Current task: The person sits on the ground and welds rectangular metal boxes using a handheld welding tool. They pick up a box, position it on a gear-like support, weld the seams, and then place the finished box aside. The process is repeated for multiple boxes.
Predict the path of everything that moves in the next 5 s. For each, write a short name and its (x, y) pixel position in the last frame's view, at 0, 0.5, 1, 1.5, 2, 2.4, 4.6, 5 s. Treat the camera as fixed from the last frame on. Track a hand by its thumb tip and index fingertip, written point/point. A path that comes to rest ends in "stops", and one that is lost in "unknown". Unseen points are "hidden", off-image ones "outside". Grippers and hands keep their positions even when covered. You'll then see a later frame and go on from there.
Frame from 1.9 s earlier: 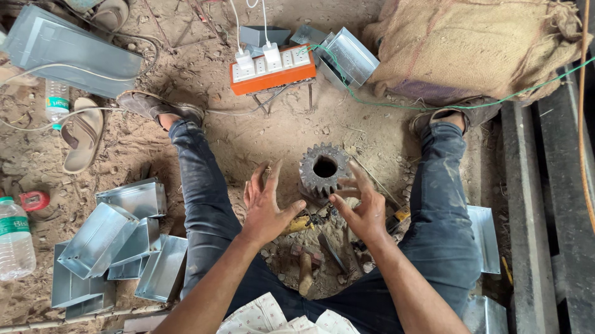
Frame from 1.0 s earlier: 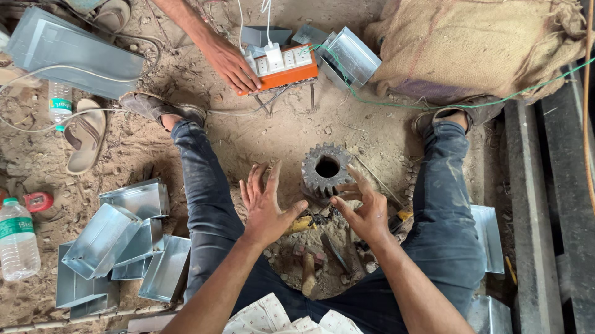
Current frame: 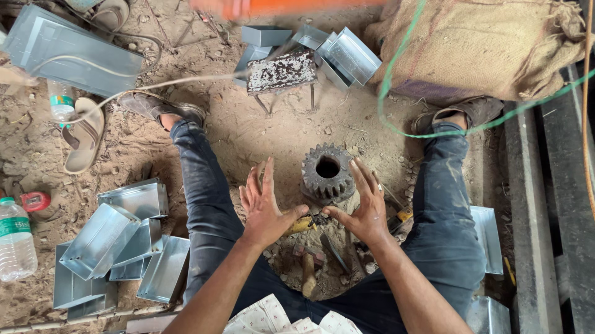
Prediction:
rectangular sheet metal box: (266, 36) (266, 36) (266, 36) (266, 36) (266, 36) (266, 36) (266, 22) (283, 35)
left hand: (309, 211)/(268, 159) (309, 210)/(269, 160) (301, 207)/(272, 159) (296, 211)/(280, 176) (283, 206)/(262, 170) (284, 208)/(264, 171) (250, 30)/(251, 26) (250, 72)/(253, 57)
right hand: (324, 213)/(353, 163) (324, 212)/(353, 164) (325, 210)/(355, 163) (330, 203)/(359, 164) (342, 190)/(348, 177) (341, 189)/(347, 179) unknown

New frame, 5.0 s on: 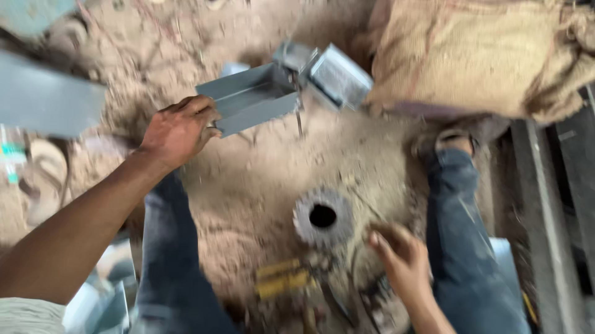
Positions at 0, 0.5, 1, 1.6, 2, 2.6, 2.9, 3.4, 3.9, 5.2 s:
rectangular sheet metal box: (249, 98) (320, 256) (309, 268) (314, 264) (312, 252) (305, 248) (303, 253) stops
yellow and black welding electrode holder: (379, 289) (379, 289) (379, 289) (385, 295) (384, 283) (386, 262) (401, 268) outside outside outside
left hand: (215, 134)/(215, 116) (270, 261)/(276, 253) (306, 278)/(306, 255) (292, 227)/(301, 220) (296, 229)/(299, 197) (287, 236)/(299, 202) (286, 237)/(300, 206) (289, 240)/(299, 208) (286, 240)/(300, 209) (286, 243)/(298, 213)
right hand: (376, 238)/(374, 227) (389, 241)/(386, 235) (391, 245)/(403, 240) (374, 265)/(380, 275) (369, 269)/(369, 276) (376, 251)/(376, 257) (394, 249)/(394, 249) (424, 306)/(462, 298) outside outside

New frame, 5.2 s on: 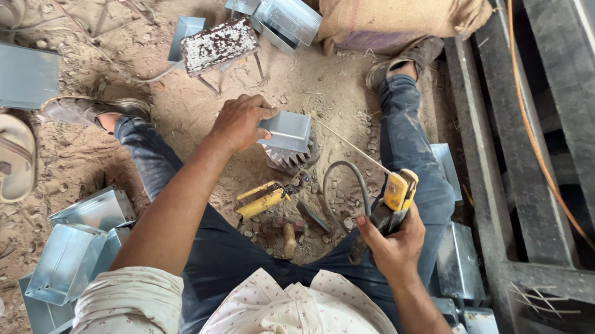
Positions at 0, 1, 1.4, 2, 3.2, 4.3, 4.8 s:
yellow and black welding electrode holder: (389, 208) (393, 195) (394, 197) stops
right hand: (359, 216)/(382, 207) (365, 203)/(386, 191) (367, 205)/(388, 190) (371, 208)/(394, 192) (367, 207)/(386, 198) stops

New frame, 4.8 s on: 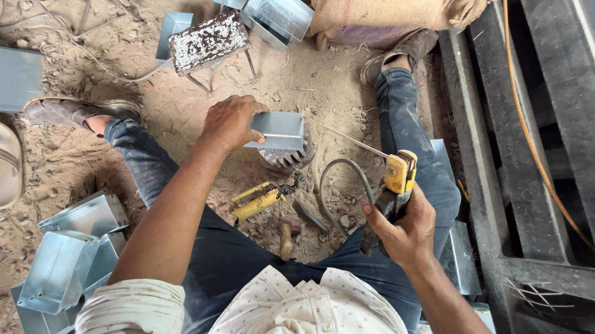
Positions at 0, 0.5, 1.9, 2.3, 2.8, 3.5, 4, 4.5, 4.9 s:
right hand: (367, 205)/(385, 192) (368, 204)/(384, 190) (375, 203)/(395, 183) (369, 202)/(387, 188) (367, 204)/(385, 196) (366, 205)/(385, 192) (371, 204)/(390, 192) (367, 203)/(385, 187) (374, 204)/(393, 189)

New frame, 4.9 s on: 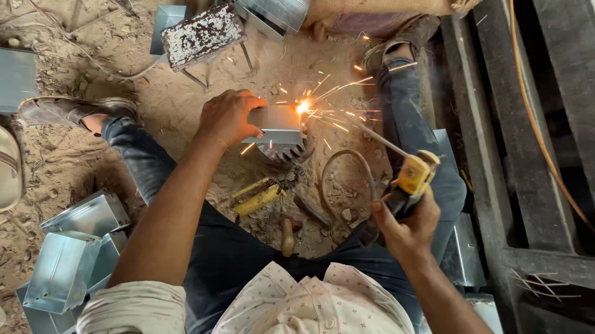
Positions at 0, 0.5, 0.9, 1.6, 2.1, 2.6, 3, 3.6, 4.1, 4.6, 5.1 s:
yellow and black welding electrode holder: (403, 193) (400, 203) (397, 201) (409, 203) (403, 209) (399, 212) (400, 213) (413, 211) (394, 197) (394, 191) (393, 188)
left hand: (260, 137)/(265, 106) (260, 138)/(264, 107) (260, 137)/(264, 106) (260, 137)/(264, 106) (259, 140)/(265, 108) (261, 139)/(264, 110) (262, 136)/(266, 106) (261, 139)/(266, 109) (262, 149)/(266, 114) (264, 141)/(266, 131) (279, 102)/(280, 92)
right hand: (376, 200)/(395, 185) (374, 212)/(393, 201) (371, 210)/(388, 196) (379, 211)/(399, 197) (376, 218)/(394, 208) (374, 222)/(391, 210) (376, 224)/(392, 212) (384, 218)/(406, 206) (394, 187)/(394, 183) (390, 182)/(392, 178) (387, 181)/(390, 176)

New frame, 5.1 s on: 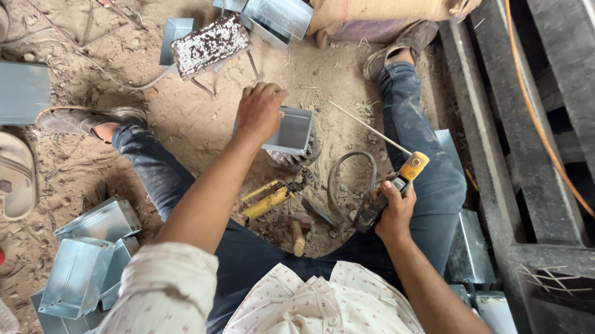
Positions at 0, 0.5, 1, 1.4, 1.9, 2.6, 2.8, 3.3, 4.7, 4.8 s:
yellow and black welding electrode holder: (393, 190) (398, 190) (403, 217) (396, 220) (395, 219) (401, 221) (397, 220) (405, 223) stops
left hand: (280, 108)/(281, 98) (261, 113)/(266, 110) (260, 137)/(258, 113) (262, 140)/(262, 110) stops
right hand: (387, 182)/(390, 178) (387, 184)/(393, 179) (376, 223)/(397, 212) (369, 228)/(390, 211) (368, 229)/(389, 211) (370, 228)/(394, 212) (369, 229)/(392, 215) (372, 229)/(394, 215) (377, 228)/(401, 214) (375, 228)/(400, 214)

